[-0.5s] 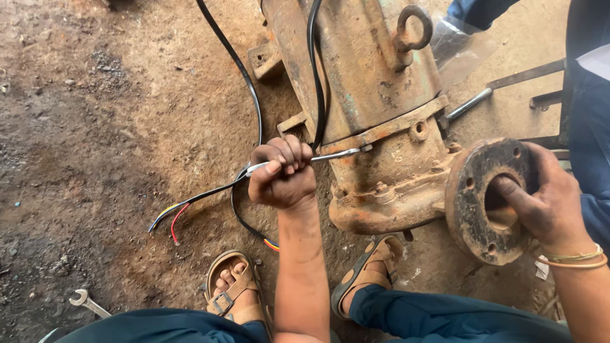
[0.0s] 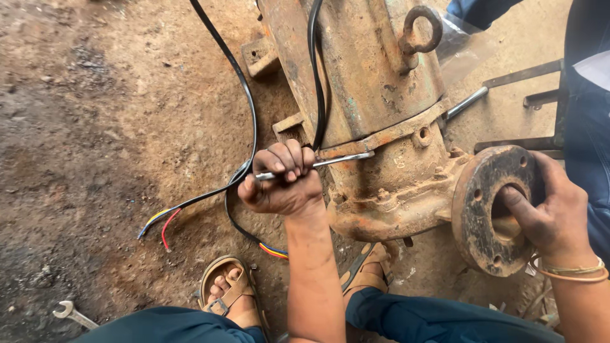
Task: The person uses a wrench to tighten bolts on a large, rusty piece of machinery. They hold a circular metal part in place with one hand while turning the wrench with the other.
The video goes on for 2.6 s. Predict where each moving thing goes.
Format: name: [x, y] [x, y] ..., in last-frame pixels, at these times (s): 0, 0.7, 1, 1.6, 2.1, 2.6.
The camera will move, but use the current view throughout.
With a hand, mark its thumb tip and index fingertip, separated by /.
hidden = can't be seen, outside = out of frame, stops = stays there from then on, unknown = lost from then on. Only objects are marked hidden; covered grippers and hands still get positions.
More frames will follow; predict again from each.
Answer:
silver combination wrench: [315, 165] [318, 172] [310, 173] [274, 178] hidden hidden
left hand: [247, 178]/[279, 171] [242, 195]/[287, 184] [249, 171]/[257, 170] [236, 165]/[242, 166] [314, 177]/[306, 166] [362, 161]/[358, 160]
right hand: [504, 190]/[523, 160] [509, 198]/[530, 168] [492, 203]/[512, 173] [304, 150]/[304, 121] [243, 163]/[270, 176] [263, 227]/[283, 225]

